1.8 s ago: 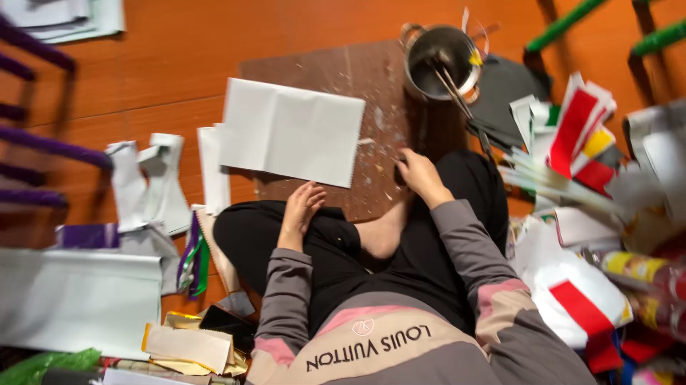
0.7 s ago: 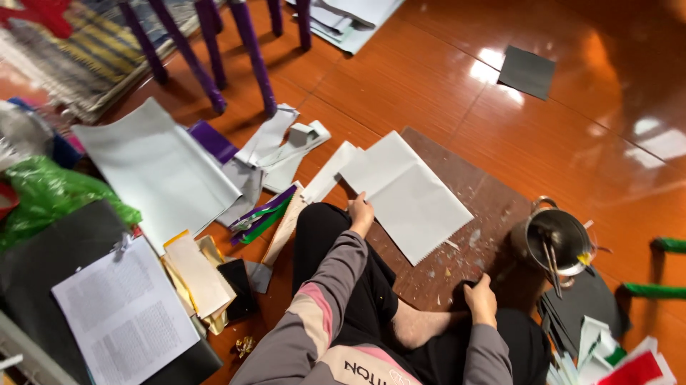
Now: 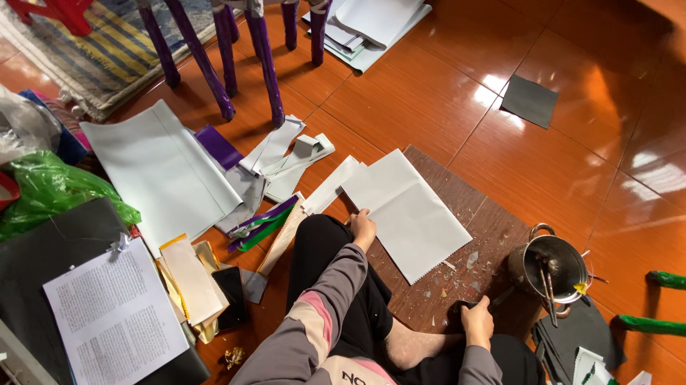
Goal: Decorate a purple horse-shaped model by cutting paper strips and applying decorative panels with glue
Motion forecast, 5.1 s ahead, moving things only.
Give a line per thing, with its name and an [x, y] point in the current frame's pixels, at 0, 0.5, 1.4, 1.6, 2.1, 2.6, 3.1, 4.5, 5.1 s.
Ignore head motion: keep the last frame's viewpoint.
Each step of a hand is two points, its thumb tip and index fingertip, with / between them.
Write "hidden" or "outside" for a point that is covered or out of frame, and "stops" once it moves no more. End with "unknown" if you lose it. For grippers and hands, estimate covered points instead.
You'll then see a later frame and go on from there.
black-handled pinking scissors: [467, 306] [467, 307] [422, 263] [422, 262] [428, 269] [433, 262] [449, 312] [430, 302] [432, 300]
left hand: [367, 219]/[368, 210] [366, 221]/[365, 214] [364, 210]/[353, 210] [372, 211]/[359, 208] [371, 214]/[370, 215] [394, 240]/[389, 241] [423, 268]/[410, 270] [432, 270]/[417, 272] [429, 273]/[417, 274]
right hand: [465, 306]/[485, 299] [466, 308]/[483, 297] [413, 290]/[422, 265] [411, 288]/[422, 267] [422, 292]/[437, 275] [423, 286]/[432, 270] [437, 313]/[438, 309] [415, 295]/[422, 297] [420, 293]/[420, 297]

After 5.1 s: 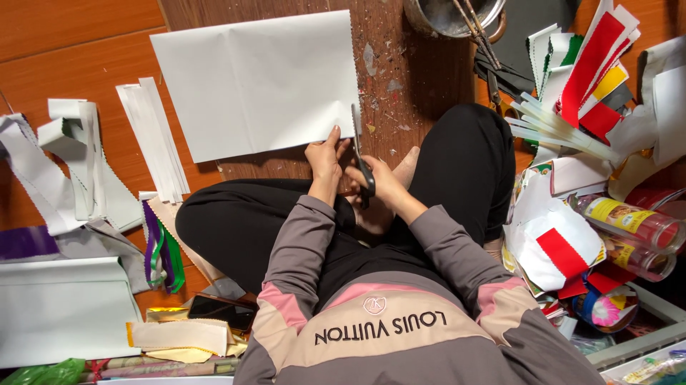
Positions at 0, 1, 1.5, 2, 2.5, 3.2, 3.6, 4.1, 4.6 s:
creased white paper sheet: [256, 86] [271, 96] [281, 105] [283, 117] [284, 118] [279, 116] [245, 102] stops
black-handled pinking scissors: [360, 158] [357, 153] [364, 148] [364, 138] [367, 123] [366, 117] [366, 162] [346, 168] [348, 168]
left hand: [338, 124]/[330, 133] [338, 135]/[327, 142] [343, 142]/[333, 144] [349, 148]/[337, 148] [349, 152]/[336, 152] [347, 151]/[334, 150] [326, 125]/[313, 126] [330, 123]/[323, 129] [333, 124]/[327, 132]
right hand: [343, 169]/[349, 163] [346, 156]/[347, 160] [348, 154]/[355, 163] [349, 140]/[360, 150] [348, 126]/[360, 135] [346, 119]/[361, 126] [352, 179]/[359, 160] [329, 182]/[341, 160] [331, 182]/[342, 169]

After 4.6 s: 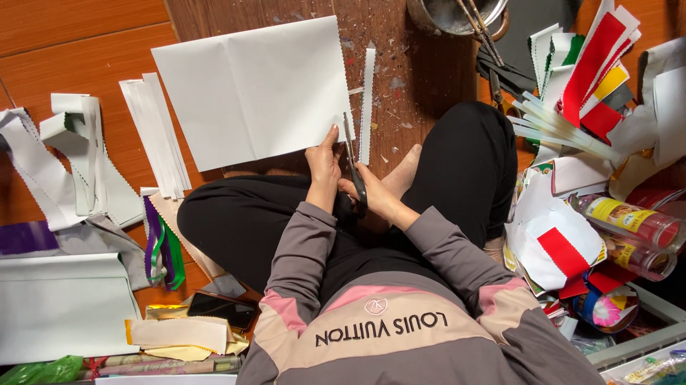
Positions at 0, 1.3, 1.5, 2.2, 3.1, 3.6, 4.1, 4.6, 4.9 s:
creased white paper sheet: [254, 93] [274, 109] [303, 133] [436, 154] outside stops
black-handled pinking scissors: [353, 166] [415, 86] hidden hidden [402, 86] [402, 86] [402, 86] [402, 86] [402, 70]
left hand: [339, 122]/[333, 130] [327, 140]/[319, 136] [341, 170]/[336, 158] [311, 171]/[310, 164] [338, 184]/[342, 176] [247, 206]/[249, 201] [246, 192]/[245, 186] [250, 191]/[250, 187] [252, 192]/[250, 188]
right hand: [337, 179]/[346, 167] [411, 116]/[422, 90] [386, 124]/[388, 126] [467, 160]/[451, 152] [606, 107]/[609, 93] [466, 41]/[470, 30] [499, 1]/[486, 1] [447, 20]/[427, 32] [382, 112]/[387, 78]

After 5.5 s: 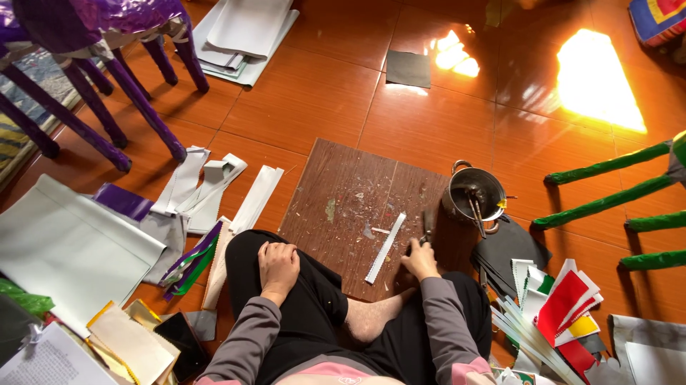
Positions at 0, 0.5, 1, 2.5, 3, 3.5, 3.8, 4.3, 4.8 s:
black-handled pinking scissors: [424, 235] [440, 232] [446, 248] stops
narrow white zigzag paper strip: [386, 247] [386, 247] [386, 247] [386, 247] [386, 247] [386, 247] [386, 247] [376, 260] [376, 266]
left hand: [295, 251]/[295, 249] [294, 253]/[295, 251] [297, 250]/[295, 253] [340, 269]/[333, 271] [338, 269]/[333, 270] [336, 265]/[331, 264] [338, 268]/[335, 265] [338, 276]/[338, 264] [384, 268]/[397, 261]
right hand: [401, 256]/[411, 241] [427, 253]/[433, 246] [458, 279]/[459, 273] outside outside [492, 360]/[502, 360] [404, 257]/[405, 256] [399, 227]/[405, 222] [388, 263]/[393, 253]

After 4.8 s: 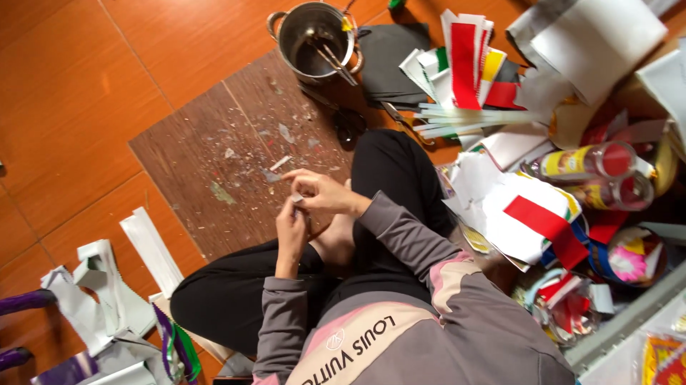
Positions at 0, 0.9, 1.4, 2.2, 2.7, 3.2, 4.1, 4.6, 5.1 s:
narrow white zigzag paper strip: [298, 200] [401, 105] [379, 96] [393, 107] stops
purple paper horse: [26, 301] [26, 301] [26, 301] [26, 301] [26, 301] outside outside [177, 90] [150, 85]
left hand: [299, 206]/[302, 190] [212, 281]/[212, 275] [206, 282]/[204, 277] [202, 281]/[200, 276] outside outside outside [135, 183]/[116, 181] [139, 173]/[132, 168]
right hand: [293, 208]/[289, 194] [411, 113]/[410, 114] [385, 100]/[387, 90] [241, 258]/[227, 254] [227, 241]/[211, 236] [231, 238]/[214, 232] [220, 223]/[219, 220] [262, 138]/[265, 115] [261, 122]/[263, 108]

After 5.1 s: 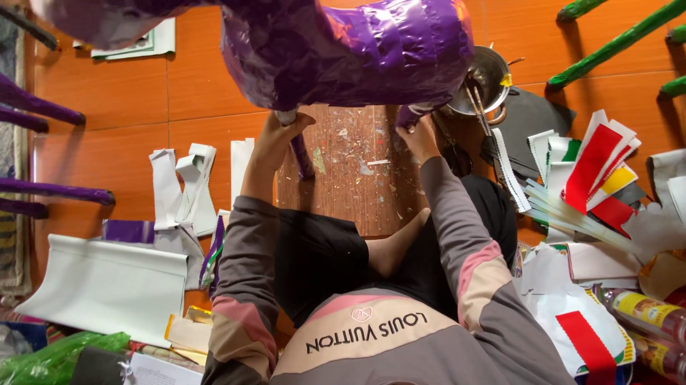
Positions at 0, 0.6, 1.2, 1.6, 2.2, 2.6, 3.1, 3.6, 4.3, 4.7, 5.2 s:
purple paper horse: [338, 53] [330, 44] [330, 44] [346, 43] [350, 38] [347, 35] [354, 49] [331, 59] [322, 59] [328, 65] [318, 62]
wooden glue applicator stick: [478, 107] [472, 88] [454, 114] [476, 119] [290, 41] [295, 45] [501, 61] [326, 135] [447, 112] [481, 93] [480, 86]
left hand: [310, 119]/[305, 112] [294, 223]/[295, 220] [293, 213]/[292, 211] [296, 191]/[281, 173] [313, 171]/[303, 159] [312, 171]/[304, 162] [315, 171]/[307, 164] [317, 172]/[306, 160] [316, 172]/[307, 162] [317, 171]/[309, 165] [315, 170]/[307, 169]
right hand: [398, 124]/[405, 113] [477, 100]/[478, 101] [463, 139]/[461, 128] [498, 145]/[492, 133] [328, 143]/[314, 109] [325, 134]/[312, 103] [470, 135]/[469, 119] [354, 163]/[349, 158] [447, 148]/[442, 147] [495, 115]/[495, 117] [483, 105]/[485, 107]

